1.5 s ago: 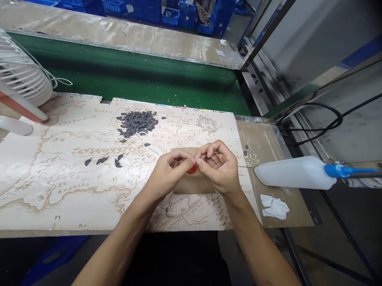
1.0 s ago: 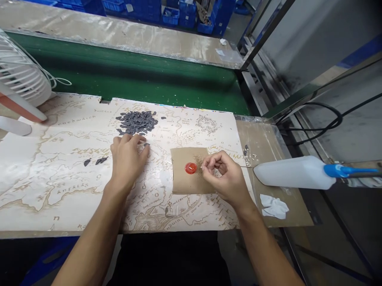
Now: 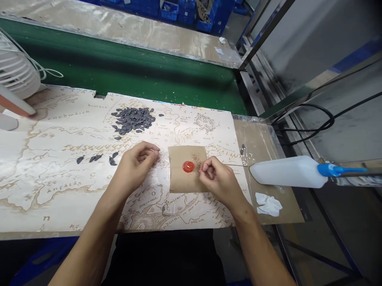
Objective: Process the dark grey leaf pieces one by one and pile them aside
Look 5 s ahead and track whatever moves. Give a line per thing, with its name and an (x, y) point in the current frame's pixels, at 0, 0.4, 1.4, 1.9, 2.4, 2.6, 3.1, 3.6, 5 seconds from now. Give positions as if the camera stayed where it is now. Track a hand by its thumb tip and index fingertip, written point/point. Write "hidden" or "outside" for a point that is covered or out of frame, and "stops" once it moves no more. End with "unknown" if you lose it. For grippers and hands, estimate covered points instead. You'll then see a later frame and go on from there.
dark grey leaf piece: (158, 151) (183, 165) (201, 178) (199, 181) (187, 178) (147, 156) (127, 153) (123, 155) (123, 155)
tiny white pin: (199, 169) (205, 171) (199, 176) (196, 177) (188, 178) hidden hidden hidden hidden
tiny white pin: hidden hidden hidden hidden hidden hidden (193, 129) (189, 146) (192, 167)
left hand: (159, 151)/(159, 152) (190, 170)/(182, 164) (201, 175)/(193, 173) (201, 179)/(192, 176) (185, 175)/(179, 173) (145, 157)/(145, 156) (128, 153)/(127, 153) (191, 147)/(194, 151) (140, 134)/(142, 135)
right hand: (204, 173)/(205, 173) (207, 170)/(219, 172) (198, 173)/(214, 173) (196, 178)/(212, 177) (200, 168)/(214, 168) (209, 142)/(214, 140) (194, 132)/(194, 129) (190, 144)/(204, 141) (196, 167)/(198, 170)

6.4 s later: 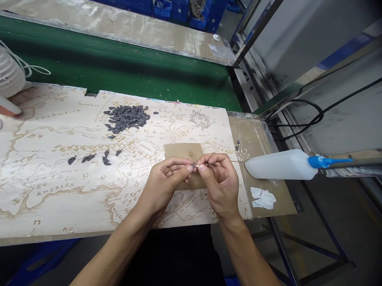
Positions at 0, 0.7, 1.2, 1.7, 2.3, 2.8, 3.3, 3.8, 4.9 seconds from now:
dark grey leaf piece: (195, 167) (191, 170) (134, 153) (117, 153) (92, 152) stops
dark grey leaf piece: (111, 137) (111, 137) (111, 137) (111, 137) (111, 137) (111, 137) (113, 137) (137, 142) (195, 169)
tiny white pin: hidden hidden hidden (206, 127) (192, 151) (187, 157) (187, 163) (197, 163) (196, 168)
left hand: (195, 167)/(193, 165) (194, 169)/(191, 167) (135, 154)/(135, 155) unknown
right hand: (199, 163)/(209, 164) (194, 167)/(204, 169) (210, 134)/(212, 131) (206, 130)/(209, 127) (192, 149)/(208, 149) (189, 154)/(201, 156) (192, 164)/(195, 167) (200, 164)/(203, 167) (199, 165)/(211, 168)

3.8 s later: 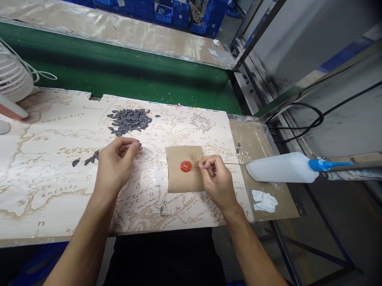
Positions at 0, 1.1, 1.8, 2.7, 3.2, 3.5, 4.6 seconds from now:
dark grey leaf piece: (140, 145) (196, 172) (190, 173) (113, 156) (109, 158) (107, 160) (107, 160)
tiny white pin: (199, 165) (198, 170) (192, 171) hidden hidden hidden hidden
tiny white pin: hidden hidden hidden hidden (202, 131) (195, 143) (191, 160)
left hand: (139, 143)/(138, 143) (199, 172)/(195, 169) (194, 172)/(190, 170) (111, 158)/(111, 159) (139, 154)/(137, 153) (187, 147)/(189, 148) (193, 160)/(190, 168)
right hand: (201, 167)/(204, 170) (200, 167)/(212, 171) (195, 171)/(206, 177) (204, 130)/(210, 129) (201, 132)/(207, 130) (196, 141)/(211, 141) (191, 160)/(205, 161)

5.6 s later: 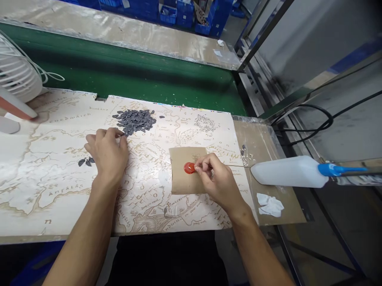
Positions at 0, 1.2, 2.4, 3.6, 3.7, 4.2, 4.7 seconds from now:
dark grey leaf piece: (123, 135) (188, 166) (197, 169) (125, 158) (122, 157) (118, 158) (118, 158)
tiny white pin: (193, 167) (209, 171) (197, 167) hidden hidden hidden hidden
tiny white pin: hidden hidden hidden hidden (211, 133) (200, 149) (201, 160)
left hand: (123, 136)/(123, 135) (188, 165)/(187, 163) (198, 168)/(192, 164) unknown
right hand: (199, 167)/(207, 173) (213, 167)/(232, 174) (199, 164)/(214, 170) (213, 136)/(216, 133) (212, 136)/(214, 133) (201, 148)/(215, 149) (202, 158)/(216, 162)

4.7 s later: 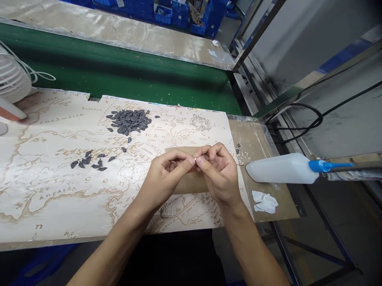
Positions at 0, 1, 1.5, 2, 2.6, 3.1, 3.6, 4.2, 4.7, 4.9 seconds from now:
dark grey leaf piece: (124, 149) (125, 150) (143, 144) (188, 173) (189, 174) (190, 174) (188, 175) (118, 155) (108, 157) (108, 158)
dark grey leaf piece: (130, 140) (130, 140) (130, 140) (130, 140) (130, 140) (130, 140) (130, 140) (130, 140) (130, 140) (126, 149)
tiny white pin: (195, 159) (189, 167) (199, 170) (198, 170) (192, 171) (191, 171) (189, 173) hidden hidden hidden
left hand: (197, 158)/(196, 165) (130, 144)/(127, 143) (143, 145)/(142, 145) (193, 173)/(186, 172) (190, 173)/(187, 170) (191, 174)/(187, 171) (190, 174)/(186, 171) (116, 157)/(116, 155) (120, 152)/(116, 150) (124, 150)/(122, 149)
right hand: (196, 157)/(210, 161) (195, 167)/(198, 173) (203, 172)/(207, 178) (200, 166)/(217, 174) (193, 167)/(207, 172) (192, 167)/(206, 173) (190, 169)/(205, 176) (211, 138)/(215, 136) (206, 136)/(209, 133) (204, 133)/(209, 131)

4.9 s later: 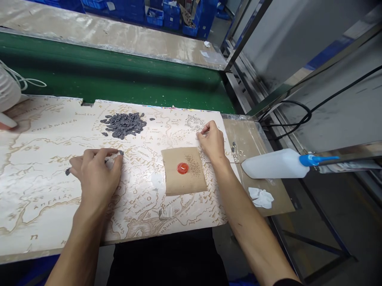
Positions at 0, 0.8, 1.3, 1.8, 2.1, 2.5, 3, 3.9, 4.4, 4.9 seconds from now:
dark grey leaf piece: (121, 153) (165, 154) (186, 164) (186, 167) (187, 170) (187, 171) (171, 168) (171, 172) (177, 173) (190, 178)
tiny white pin: (198, 133) (186, 144) (188, 161) (188, 165) (189, 167) (190, 167) (201, 172) (186, 168) (196, 172) (193, 175)
left hand: (120, 153)/(118, 153) (164, 156)/(159, 154) (185, 163)/(190, 160) (191, 166)/(186, 162) (195, 171)/(186, 166) (192, 168)/(184, 166) (173, 165)/(172, 165) (176, 171)/(171, 170) (181, 172)/(179, 171) (194, 176)/(191, 174)
right hand: (200, 133)/(204, 131) (185, 142)/(199, 143) (187, 157)/(203, 161) (188, 163)/(205, 165) (189, 167)/(205, 169) (192, 168)/(204, 174) (204, 172)/(209, 176) (193, 169)/(195, 174) (199, 172)/(208, 176) (193, 173)/(212, 174)

